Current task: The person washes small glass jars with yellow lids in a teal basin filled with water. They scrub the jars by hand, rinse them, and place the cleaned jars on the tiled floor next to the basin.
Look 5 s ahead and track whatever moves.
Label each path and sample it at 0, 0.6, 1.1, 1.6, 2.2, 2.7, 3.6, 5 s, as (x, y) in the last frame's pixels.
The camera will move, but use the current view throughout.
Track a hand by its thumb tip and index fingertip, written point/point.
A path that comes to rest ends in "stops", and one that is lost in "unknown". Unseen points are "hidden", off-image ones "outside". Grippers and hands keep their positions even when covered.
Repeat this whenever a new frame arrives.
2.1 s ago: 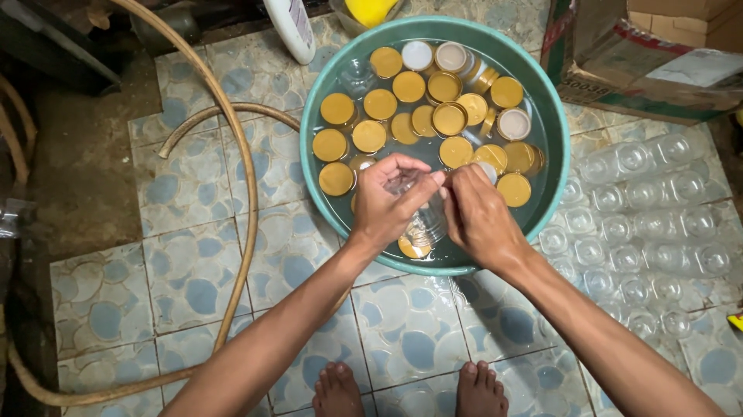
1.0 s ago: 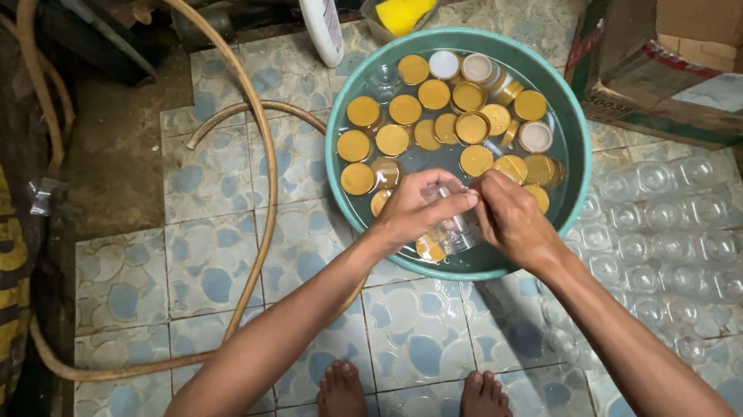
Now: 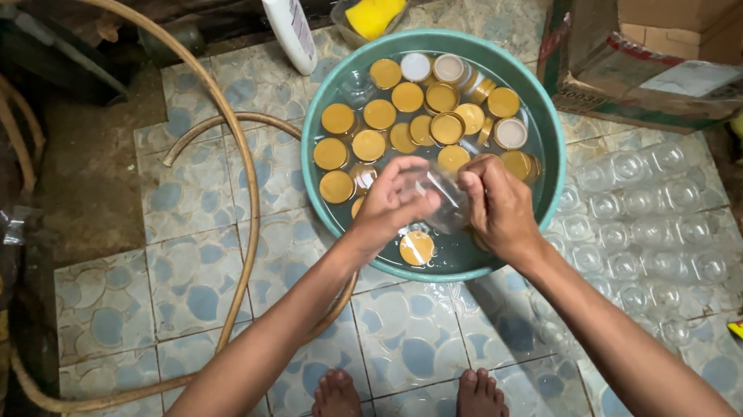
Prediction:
small clear jar: (437, 199) (414, 201) (405, 196) (406, 198) (409, 205) (405, 199) (412, 192) (402, 208)
clear plastic label strip: hidden hidden hidden (439, 183) (442, 180) (441, 181) (446, 172) (463, 154)
left hand: (441, 199)/(427, 166) (436, 167)/(423, 164) (430, 174)/(408, 166) (425, 177)/(410, 169) (418, 190)/(419, 172) (424, 172)/(399, 159) (456, 200)/(426, 170) (389, 166)/(408, 152)
right hand: (467, 171)/(464, 185) (430, 191)/(438, 208) (436, 184)/(441, 204) (449, 173)/(457, 193) (455, 167)/(463, 183) (458, 167)/(470, 186) (447, 154)/(458, 174) (468, 147)/(466, 144)

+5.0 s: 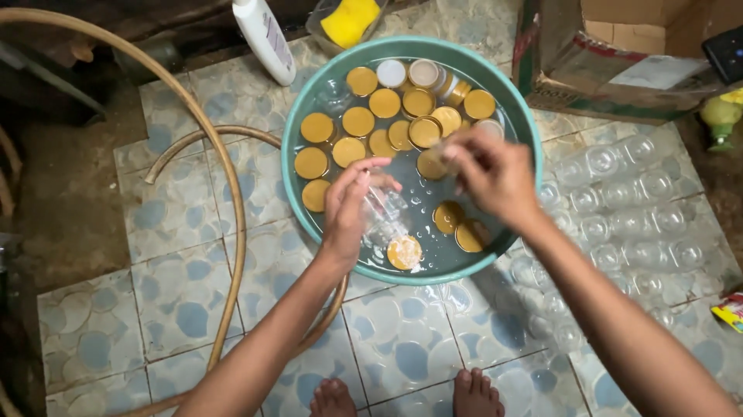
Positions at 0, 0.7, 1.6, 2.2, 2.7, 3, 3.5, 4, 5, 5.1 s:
small clear jar: (382, 213) hidden (397, 203) hidden hidden hidden (422, 198) (414, 202) (403, 205) (401, 203)
clear plastic label strip: (439, 156) hidden (373, 152) hidden hidden hidden hidden hidden hidden hidden
left hand: (366, 172)/(386, 158) (404, 246)/(399, 207) (380, 168)/(386, 165) (357, 177)/(369, 168) (166, 208)/(170, 190) (125, 188)/(107, 181) (443, 229)/(428, 177) (448, 235)/(414, 152) (390, 206)/(398, 192) (381, 190)/(394, 174)
right hand: (443, 150)/(441, 147) (432, 185)/(426, 180) (410, 195)/(418, 174) (391, 222)/(395, 205) (417, 209)/(419, 204) (415, 199)/(416, 193) (450, 170)/(448, 175) (438, 178)/(421, 175) (423, 183)/(417, 190) (425, 182)/(420, 187)

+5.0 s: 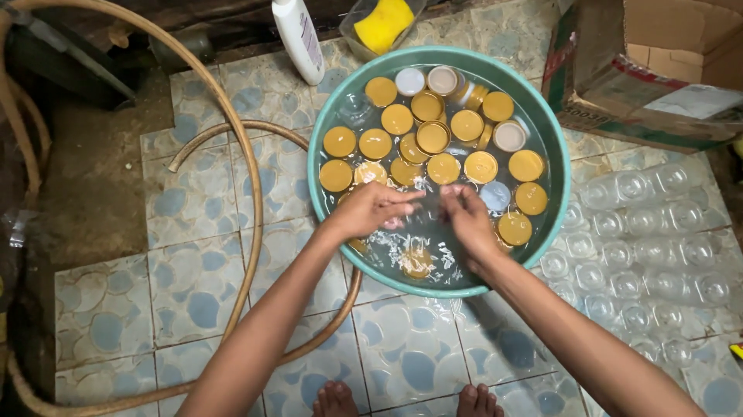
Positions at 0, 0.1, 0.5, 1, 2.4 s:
small clear jar: (425, 212) (424, 210) (416, 183) (445, 197) (432, 208)
left hand: (413, 213)/(422, 199) (406, 196)/(420, 181) (445, 218)/(429, 152) (463, 236)/(464, 162) (390, 204)/(373, 130)
right hand: (447, 191)/(440, 198) (450, 191)/(443, 196) (452, 187)/(440, 180) (433, 230)/(459, 168) (416, 236)/(435, 186)

